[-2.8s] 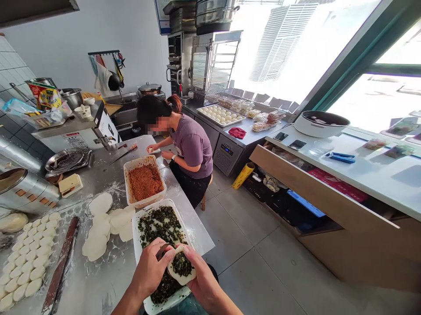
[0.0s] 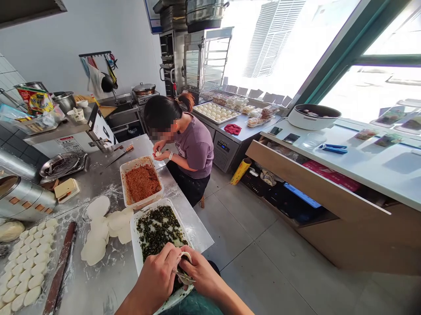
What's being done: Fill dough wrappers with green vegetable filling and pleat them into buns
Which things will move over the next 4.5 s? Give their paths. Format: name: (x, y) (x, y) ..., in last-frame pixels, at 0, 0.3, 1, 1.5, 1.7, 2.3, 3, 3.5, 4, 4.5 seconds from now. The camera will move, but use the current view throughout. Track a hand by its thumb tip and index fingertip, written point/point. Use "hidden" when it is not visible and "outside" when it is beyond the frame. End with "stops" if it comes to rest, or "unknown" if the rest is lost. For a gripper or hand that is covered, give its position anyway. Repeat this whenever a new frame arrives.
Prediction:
small metal filling spatula: (183, 277) (186, 279) (184, 269) (186, 276) (183, 271) (183, 276) (186, 283) stops
left hand: (175, 262)/(184, 253) (177, 264)/(184, 258) (175, 258)/(183, 249) (176, 262)/(184, 251) (174, 258)/(180, 256) (174, 263)/(182, 255) (177, 268)/(183, 261) stops
right hand: (177, 257)/(176, 262) (177, 267)/(177, 266) (179, 253)/(176, 254) unknown

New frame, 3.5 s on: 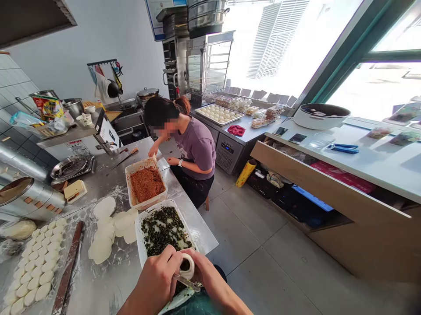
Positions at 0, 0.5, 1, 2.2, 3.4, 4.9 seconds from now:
small metal filling spatula: (188, 283) (188, 281) (188, 280) (183, 280) (179, 292) (180, 279)
left hand: (179, 264)/(186, 256) (179, 267)/(187, 257) (178, 265)/(187, 253) (173, 263)/(182, 252) (170, 269)/(182, 257) (174, 264)/(181, 261)
right hand: (188, 251)/(179, 262) (189, 242)/(179, 262) (188, 238)/(178, 255) (185, 235)/(178, 253) (182, 237)/(175, 253) (183, 233)/(174, 252)

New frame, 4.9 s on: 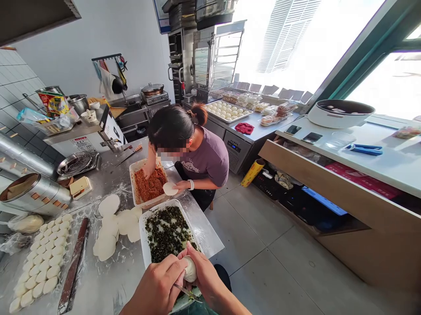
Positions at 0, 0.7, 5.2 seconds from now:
dough wrapper with green filling (bun): (189, 269) (189, 265) (173, 267)
small metal filling spatula: (186, 291) (192, 270) (169, 277)
left hand: (180, 274)/(187, 271) (181, 263)/(193, 262) (168, 281)/(166, 257)
right hand: (189, 240)/(180, 260) (191, 237)/(184, 254) (177, 249)/(162, 255)

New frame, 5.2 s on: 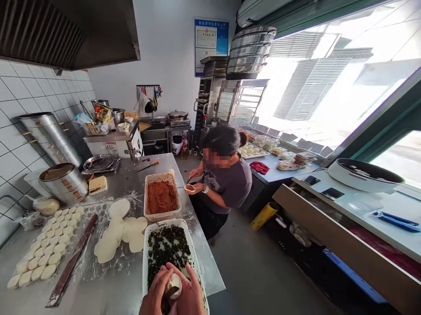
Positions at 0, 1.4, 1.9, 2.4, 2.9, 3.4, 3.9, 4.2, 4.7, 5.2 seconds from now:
dough wrapper with green filling (bun): (174, 285) (130, 266) stops
round dough wrapper: (137, 242) (137, 242) (137, 242) (137, 242) (165, 303) (228, 308) outside outside (211, 309) (194, 280)
small metal filling spatula: (171, 292) (124, 262) (131, 266) (140, 271) (152, 277) (169, 289) (174, 291) (177, 292) (184, 293) (186, 283)
left hand: (170, 296)/(171, 271) (129, 265)/(128, 257) unknown

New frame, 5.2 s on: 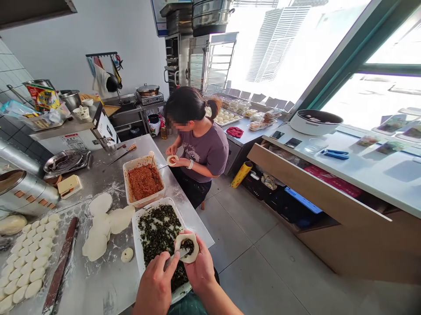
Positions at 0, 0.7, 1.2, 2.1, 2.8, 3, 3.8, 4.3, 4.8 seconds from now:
round dough wrapper: (187, 248) (216, 255) (216, 281) (188, 244) (187, 247) (189, 250) (213, 272) (216, 272) (194, 250)
small metal filling spatula: (178, 255) (170, 253) (174, 252) (183, 248) (181, 249) (182, 259) (181, 278) (181, 287) (186, 254)
left hand: (165, 268)/(179, 252) (160, 259)/(170, 252) (188, 274)/(186, 274) (171, 263)/(183, 249) (166, 263)/(181, 250) (169, 260)/(177, 255) (176, 276)/(180, 281) (177, 285)/(182, 286) (174, 269)/(188, 253)
right hand: (195, 233)/(188, 231) (220, 243)/(210, 236) (218, 270)/(212, 265) (193, 230)/(187, 230) (194, 231)/(186, 231) (195, 233)/(188, 234) (215, 256)/(209, 257) (218, 256)/(214, 258) (200, 238)/(194, 237)

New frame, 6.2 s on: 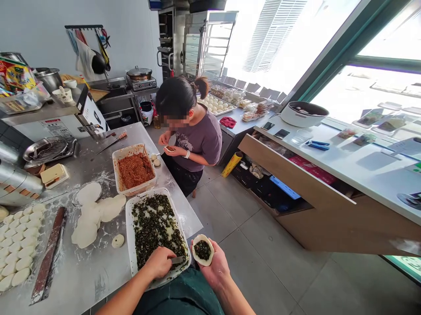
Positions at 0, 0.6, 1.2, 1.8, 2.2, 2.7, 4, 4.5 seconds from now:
round dough wrapper: (203, 249) (186, 235) (183, 233) (177, 255) stops
small metal filling spatula: hidden (180, 239) (176, 238) (162, 235) (166, 240) (173, 251) (175, 254) (177, 256)
right hand: (206, 238)/(201, 238) (192, 223)/(187, 222) (191, 218)/(184, 219) (183, 231)/(172, 238) (175, 242)/(171, 241) (173, 245)/(172, 248) (171, 244)/(170, 244) (172, 255)/(171, 249)

